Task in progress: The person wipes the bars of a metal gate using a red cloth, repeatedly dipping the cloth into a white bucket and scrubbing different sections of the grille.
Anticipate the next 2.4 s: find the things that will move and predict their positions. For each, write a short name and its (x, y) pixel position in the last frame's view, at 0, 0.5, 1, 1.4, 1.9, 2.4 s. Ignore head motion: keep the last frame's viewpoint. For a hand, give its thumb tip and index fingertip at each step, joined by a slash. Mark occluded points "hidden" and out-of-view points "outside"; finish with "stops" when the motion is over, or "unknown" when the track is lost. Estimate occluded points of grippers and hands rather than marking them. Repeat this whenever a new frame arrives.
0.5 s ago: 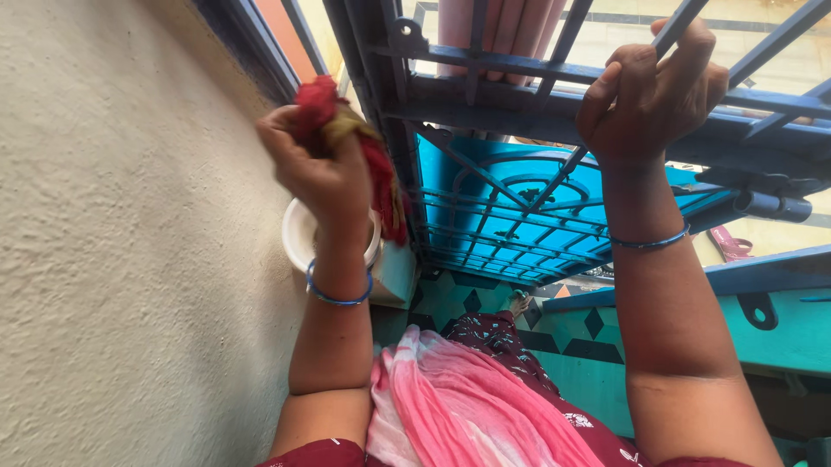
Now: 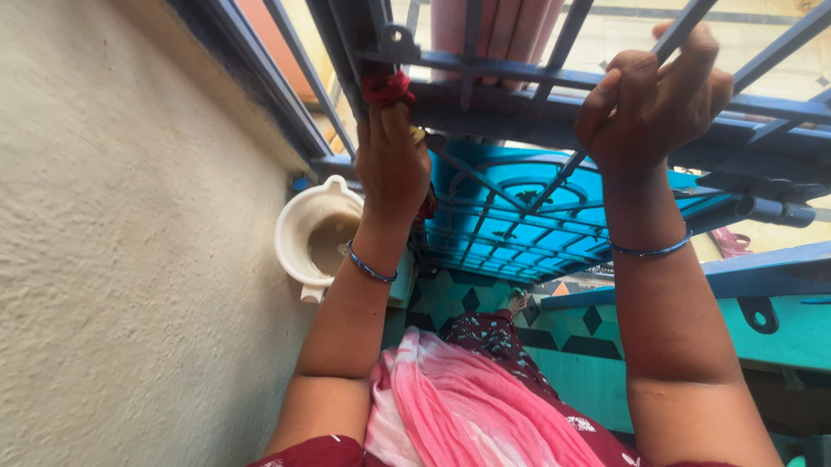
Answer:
red cloth: (396, 110) (401, 126) (394, 111) (397, 171) (400, 108) (471, 149)
left hand: (415, 131)/(402, 103) (399, 138)/(396, 116) (404, 128)/(380, 86) (386, 118)/(382, 90) (400, 112)/(399, 109) (469, 153)/(479, 108)

